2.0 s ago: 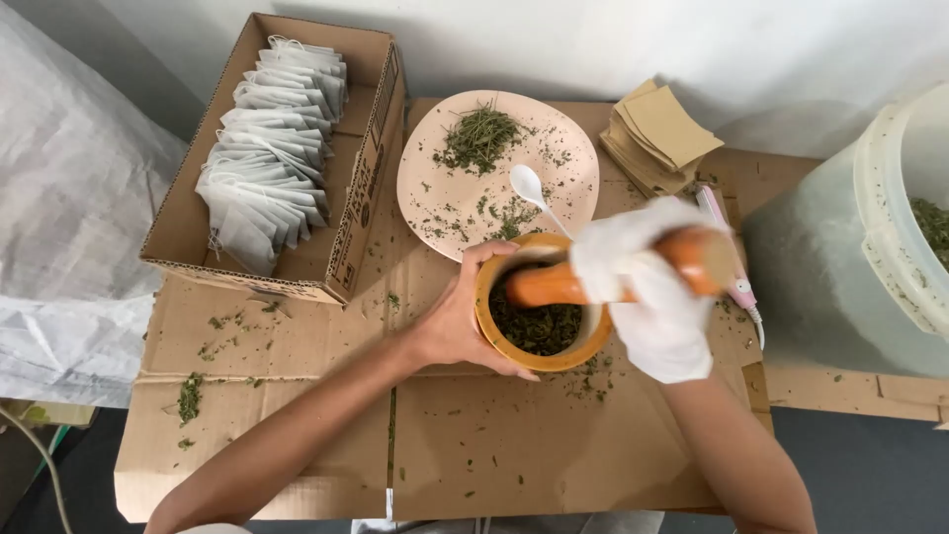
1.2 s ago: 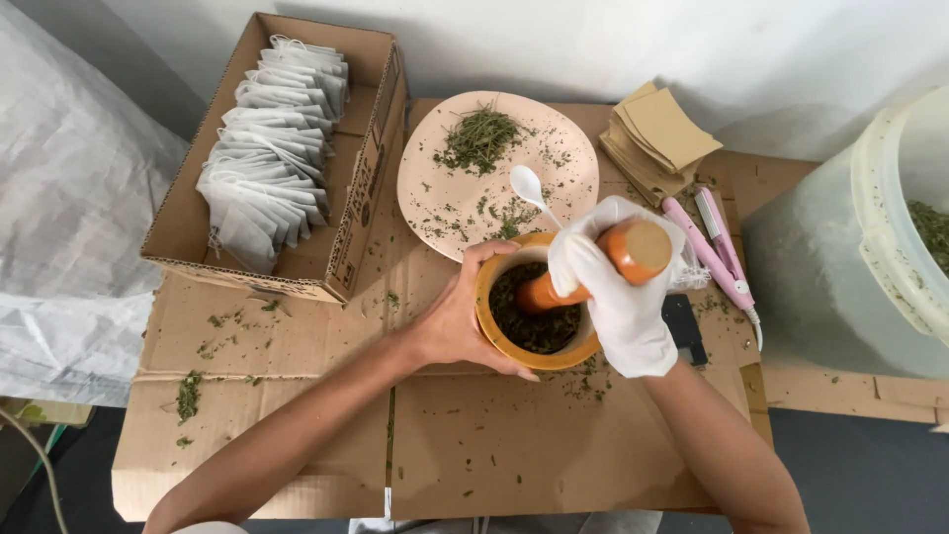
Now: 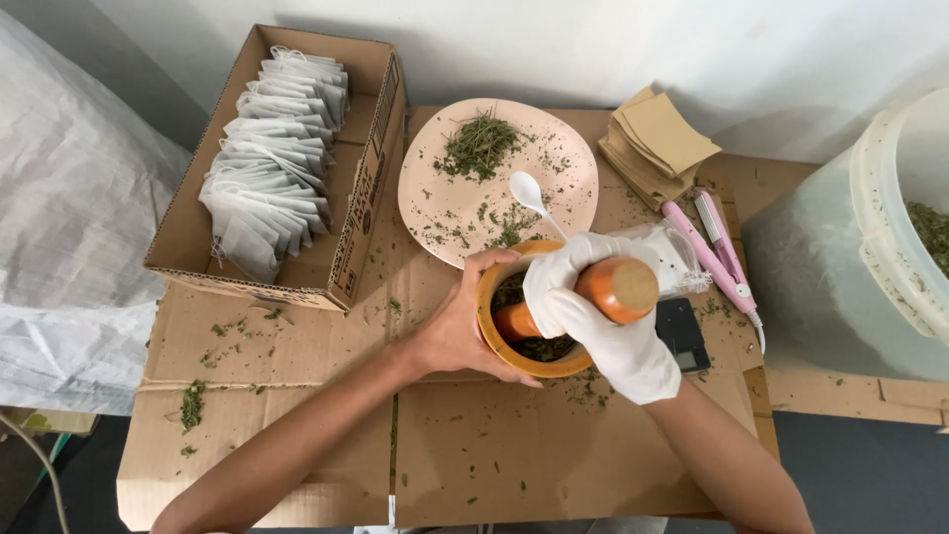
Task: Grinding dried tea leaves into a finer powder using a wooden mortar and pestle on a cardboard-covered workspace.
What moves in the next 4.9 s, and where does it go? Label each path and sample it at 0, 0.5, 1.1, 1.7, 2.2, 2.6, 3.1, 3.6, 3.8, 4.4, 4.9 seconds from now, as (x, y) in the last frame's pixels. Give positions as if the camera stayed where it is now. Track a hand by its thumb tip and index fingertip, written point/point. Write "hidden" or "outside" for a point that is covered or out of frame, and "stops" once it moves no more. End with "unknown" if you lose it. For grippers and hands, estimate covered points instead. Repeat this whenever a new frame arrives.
orange wooden pestle: (575, 304) (611, 300) (611, 307) (592, 286) (608, 288) (609, 304) (579, 290) (580, 296) (586, 284) (579, 278) (597, 319)
right hand: (529, 301)/(542, 298) (558, 321)/(578, 319) (567, 279)/(581, 295) (545, 291)/(550, 300) (573, 275)/(587, 282) (553, 266)/(565, 280) (540, 275)/(550, 280) (562, 267)/(571, 283) (550, 254)/(567, 271) (540, 261)/(551, 271) (550, 293)/(576, 307)

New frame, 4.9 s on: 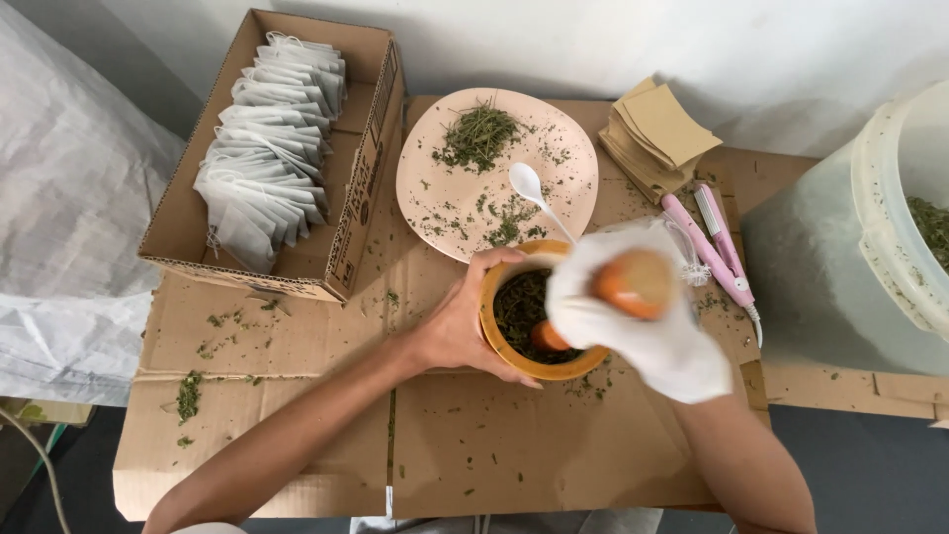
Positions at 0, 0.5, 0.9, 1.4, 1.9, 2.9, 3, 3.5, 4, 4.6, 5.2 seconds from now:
orange wooden pestle: (599, 309) (601, 283) (582, 271) (684, 283) (598, 274) (587, 281) (601, 278) (569, 293) (606, 308) (592, 280) (573, 303)
right hand: (553, 282)/(578, 296) (573, 258)/(579, 275) (548, 248)/(562, 266) (671, 253)/(689, 278) (562, 236)/(572, 261) (535, 249)/(550, 265) (547, 256)/(560, 271) (511, 267)/(532, 287) (570, 288)/(584, 297) (551, 248)/(556, 265) (521, 286)/(537, 290)

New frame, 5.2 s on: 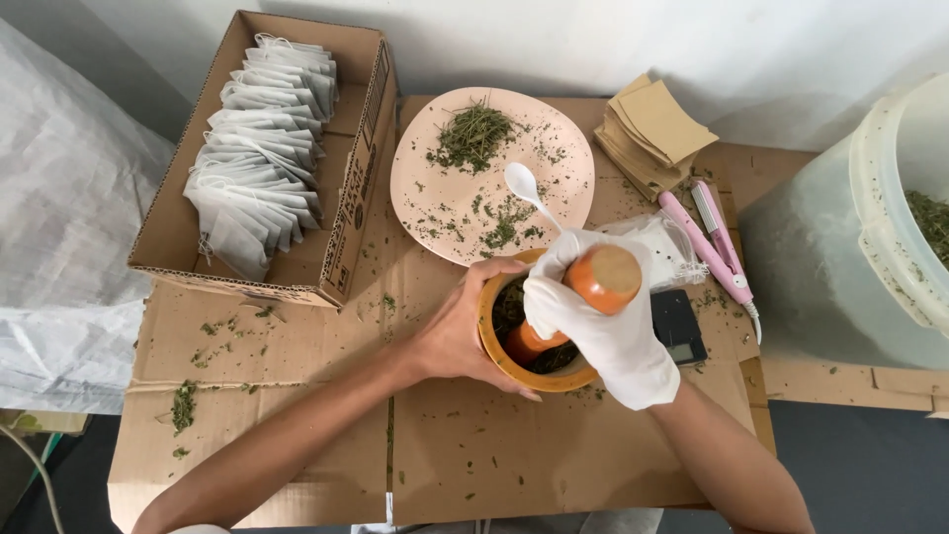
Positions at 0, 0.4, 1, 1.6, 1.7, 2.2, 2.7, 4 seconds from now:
orange wooden pestle: (571, 309) (606, 285) (588, 274) (580, 284) (580, 289) (599, 270) (684, 282) (568, 286)
right hand: (518, 291)/(534, 295) (557, 263)/(573, 266) (559, 218)/(568, 233) (529, 241)/(542, 267) (548, 259)/(566, 282) (561, 242)/(585, 252) (636, 276)/(653, 273) (516, 288)/(532, 280)

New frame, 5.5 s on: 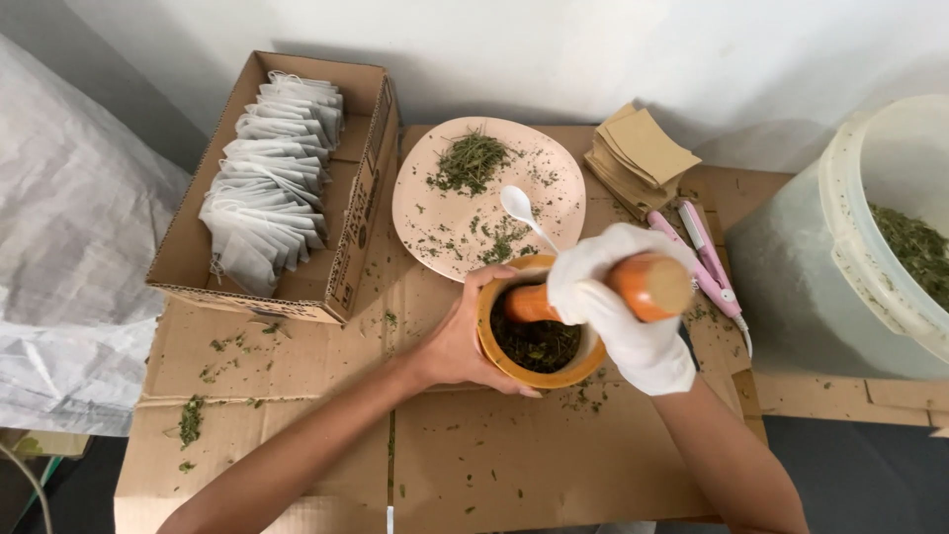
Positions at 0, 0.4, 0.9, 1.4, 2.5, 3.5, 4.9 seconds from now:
orange wooden pestle: (593, 295) (569, 297) (582, 292) (571, 293) (565, 298) (610, 292) (590, 328)
right hand: (553, 290)/(559, 293) (554, 280)/(571, 291) (536, 280)/(551, 291) (531, 293)/(538, 288) (534, 291)/(548, 293) (603, 295)/(607, 289) (658, 258)/(677, 269)

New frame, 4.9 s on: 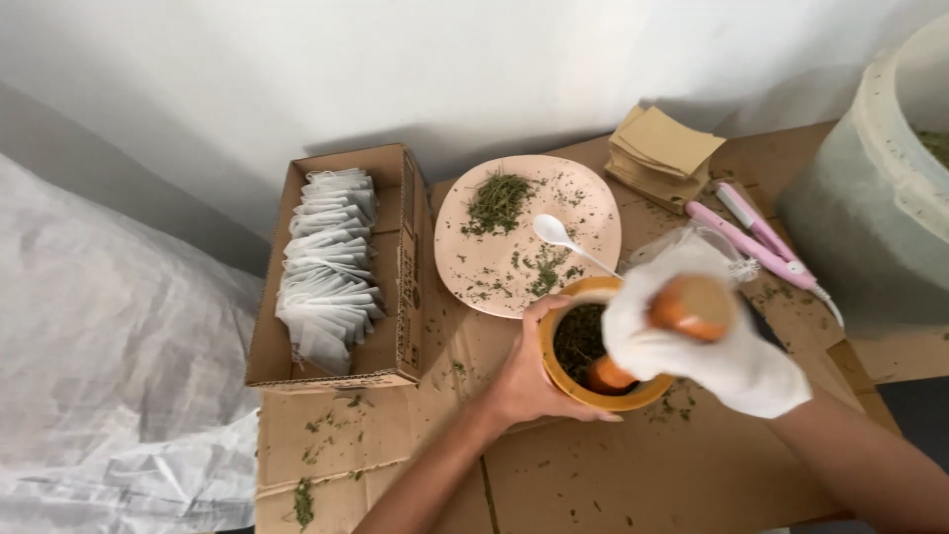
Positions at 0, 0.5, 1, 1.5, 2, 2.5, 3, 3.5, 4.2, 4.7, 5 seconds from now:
orange wooden pestle: (652, 338) (638, 328) (621, 327) (627, 296) (668, 295) (642, 288) (633, 296) (637, 304) (625, 301) (628, 305) (650, 320)
right hand: (701, 255)/(723, 261) (589, 317)/(619, 332) (584, 299)/(604, 312) (595, 272)/(607, 286) (631, 302)/(643, 305) (619, 266)/(632, 283) (601, 265)/(615, 284) (612, 302)/(624, 305) (583, 282)/(603, 301) (576, 307)/(595, 314) (574, 313)/(598, 319)

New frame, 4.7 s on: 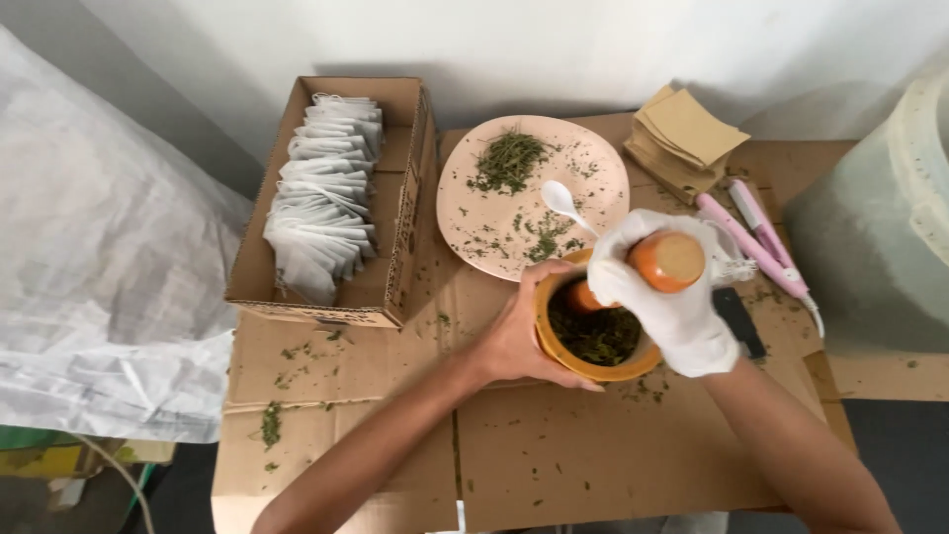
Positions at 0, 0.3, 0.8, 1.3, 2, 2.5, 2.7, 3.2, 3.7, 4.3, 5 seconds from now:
orange wooden pestle: (633, 277) (653, 296) (631, 276) (625, 277) (639, 282) (675, 289) (638, 286) (653, 295) (668, 287) (645, 288) (676, 290)
right hand: (581, 271)/(597, 282) (577, 277)/(599, 288) (589, 238)/(604, 257) (574, 272)/(587, 277) (586, 263)/(604, 279) (594, 289)/(607, 288) (583, 288)/(597, 287) (602, 291)/(642, 287) (635, 276)/(643, 284) (642, 292)/(655, 297) (621, 284)/(636, 288)

